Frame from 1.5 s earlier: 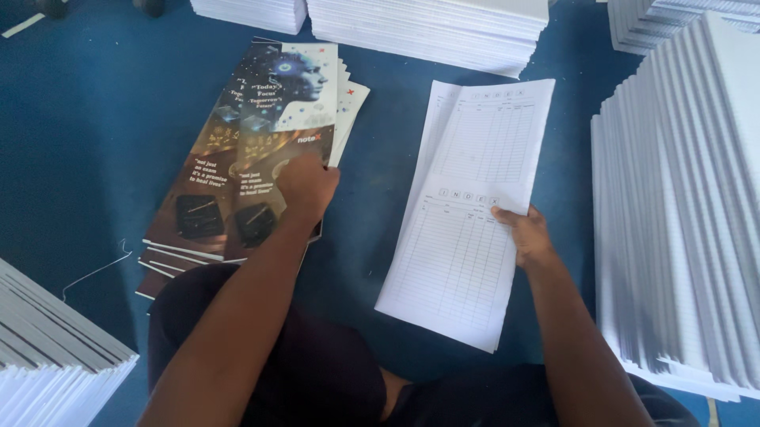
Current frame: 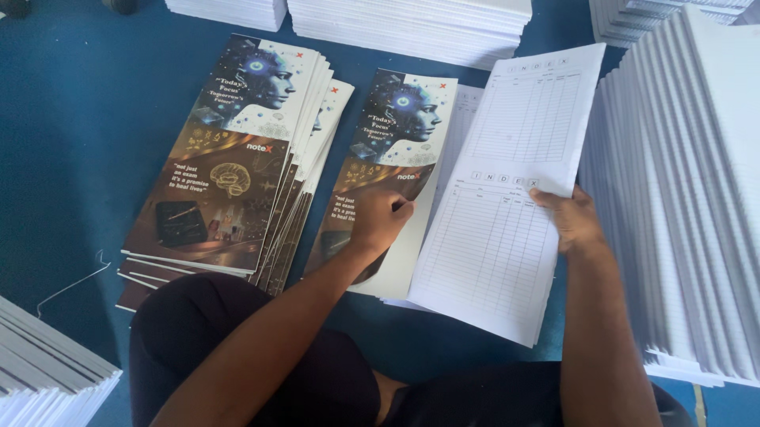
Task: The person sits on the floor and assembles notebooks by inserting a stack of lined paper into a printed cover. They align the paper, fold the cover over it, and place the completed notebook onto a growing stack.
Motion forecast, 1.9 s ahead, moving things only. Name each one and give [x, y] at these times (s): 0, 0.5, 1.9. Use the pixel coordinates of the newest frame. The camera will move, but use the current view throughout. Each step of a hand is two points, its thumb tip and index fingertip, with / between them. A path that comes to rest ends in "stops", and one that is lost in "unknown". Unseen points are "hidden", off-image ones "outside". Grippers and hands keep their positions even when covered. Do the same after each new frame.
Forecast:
printed notebook cover: [382, 178] [383, 177] [435, 206]
white lined index paper bundle: [507, 190] [514, 184] [485, 223]
left hand: [414, 204]/[408, 208] [414, 205]/[408, 210] [415, 200]/[412, 187]
right hand: [533, 193]/[543, 185] [541, 189]/[546, 179] [487, 208]/[486, 198]

